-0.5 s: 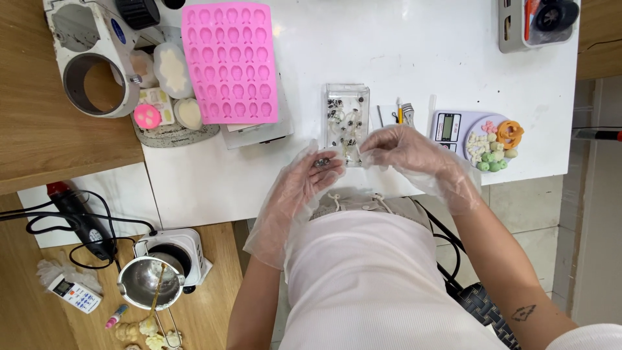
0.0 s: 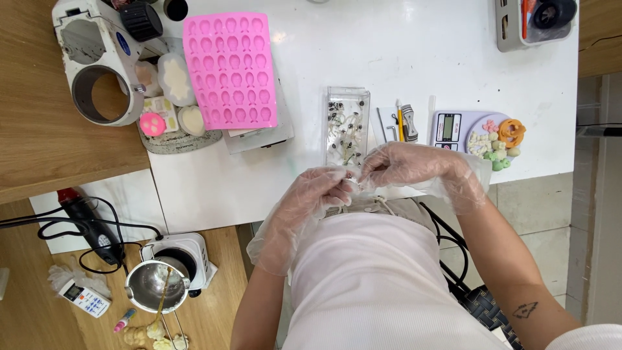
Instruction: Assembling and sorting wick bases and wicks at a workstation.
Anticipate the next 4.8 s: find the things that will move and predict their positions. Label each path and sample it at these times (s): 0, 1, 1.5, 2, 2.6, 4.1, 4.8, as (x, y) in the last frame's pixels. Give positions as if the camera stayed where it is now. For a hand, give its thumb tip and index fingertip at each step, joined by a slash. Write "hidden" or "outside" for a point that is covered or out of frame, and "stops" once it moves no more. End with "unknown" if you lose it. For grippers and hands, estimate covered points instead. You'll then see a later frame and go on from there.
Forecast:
bunch of white wicks with metal bases: (342, 182) (318, 157) (321, 164) (318, 167) (330, 156) (336, 183) (340, 187)
single white wick with metal base: (357, 179) (332, 150) (333, 157) (330, 159) hidden hidden hidden
left hand: (335, 170)/(350, 174) (302, 154)/(312, 155) (301, 159)/(313, 161) (297, 165)/(308, 164) (306, 157)/(316, 159) (325, 172)/(352, 169) (336, 178)/(353, 179)
right hand: (371, 186)/(363, 183) (342, 172)/(347, 178) (344, 162)/(354, 167) (342, 146)/(343, 150) (341, 151)/(315, 163) (342, 174)/(331, 177) (335, 175)/(321, 169)

